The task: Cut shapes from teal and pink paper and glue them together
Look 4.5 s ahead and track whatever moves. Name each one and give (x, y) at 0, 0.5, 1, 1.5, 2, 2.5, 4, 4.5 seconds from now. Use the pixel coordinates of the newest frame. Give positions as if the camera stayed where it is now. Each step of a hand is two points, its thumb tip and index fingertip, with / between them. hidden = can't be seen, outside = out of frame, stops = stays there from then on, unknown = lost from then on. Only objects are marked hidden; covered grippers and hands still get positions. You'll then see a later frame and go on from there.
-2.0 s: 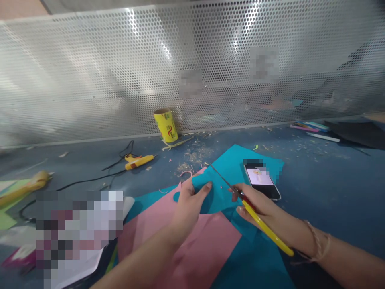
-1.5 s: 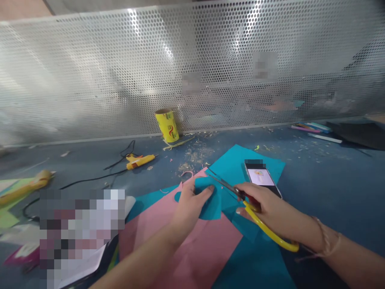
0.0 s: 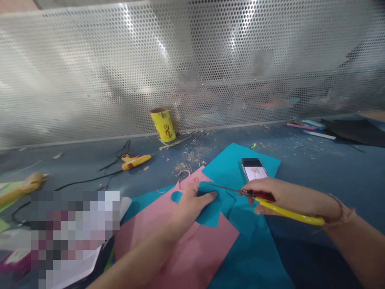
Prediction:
partly cut teal paper sheet: (219, 203) (219, 202) (219, 203) (221, 207) (220, 207) (222, 213) (222, 212) (223, 205)
left hand: (219, 193)/(217, 196) (219, 192)/(219, 195) (219, 195)/(218, 199) (221, 197)/(219, 201) (221, 193)/(218, 203) (227, 199)/(224, 208) (226, 197)/(226, 201) (225, 197)/(224, 198)
right hand: (254, 212)/(241, 199) (252, 209)/(242, 202) (255, 217)/(246, 207) (253, 217)/(246, 208) (254, 217)/(247, 209) (256, 227)/(244, 213) (257, 224)/(247, 210) unknown

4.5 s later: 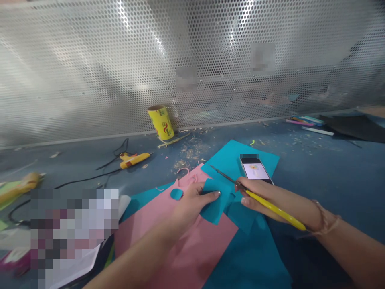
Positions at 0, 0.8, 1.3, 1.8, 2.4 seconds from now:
yellow and red handled scissors: (255, 203) (248, 206) (252, 202) (250, 198) (249, 196)
partly cut teal paper sheet: (221, 201) (224, 218) (225, 216) (221, 198) (223, 199)
left hand: (224, 194)/(222, 195) (228, 213)/(230, 214) (229, 208)/(217, 214) (218, 189)/(218, 190) (219, 190)/(213, 188)

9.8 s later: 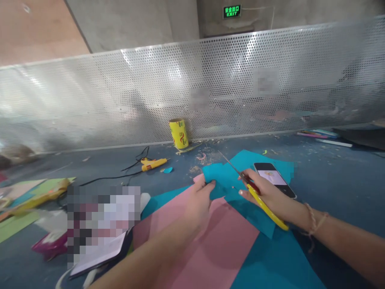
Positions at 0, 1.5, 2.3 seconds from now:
partly cut teal paper sheet: (227, 183) (224, 186) (218, 180)
left hand: (220, 180)/(224, 177) (218, 179)/(220, 182) (216, 180)/(213, 178)

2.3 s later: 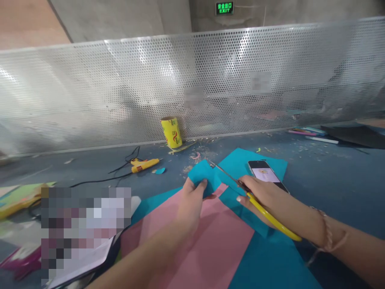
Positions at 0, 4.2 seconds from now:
left hand: (210, 179)/(207, 177) (218, 183)/(222, 191)

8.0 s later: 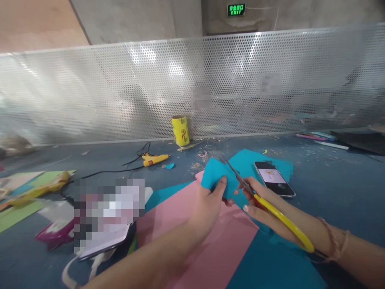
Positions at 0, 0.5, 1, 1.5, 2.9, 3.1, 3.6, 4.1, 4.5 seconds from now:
yellow and red handled scissors: (260, 199) (261, 199) (261, 198) hidden hidden (265, 188) (268, 183) (265, 187) (263, 185)
partly cut teal paper sheet: (222, 178) (221, 177) (219, 175) (220, 176) (233, 183) (240, 193) (240, 179) (236, 180) (231, 175)
left hand: (227, 173)/(230, 186) (226, 177)/(229, 187) (224, 175)/(225, 186) (226, 176)/(227, 188) (238, 191)/(237, 195) (243, 206)/(243, 210) (233, 182)/(230, 190) (240, 188)/(239, 194) (227, 178)/(227, 185)
right hand: (243, 207)/(235, 191) (246, 197)/(237, 194) (246, 196)/(244, 202) unknown

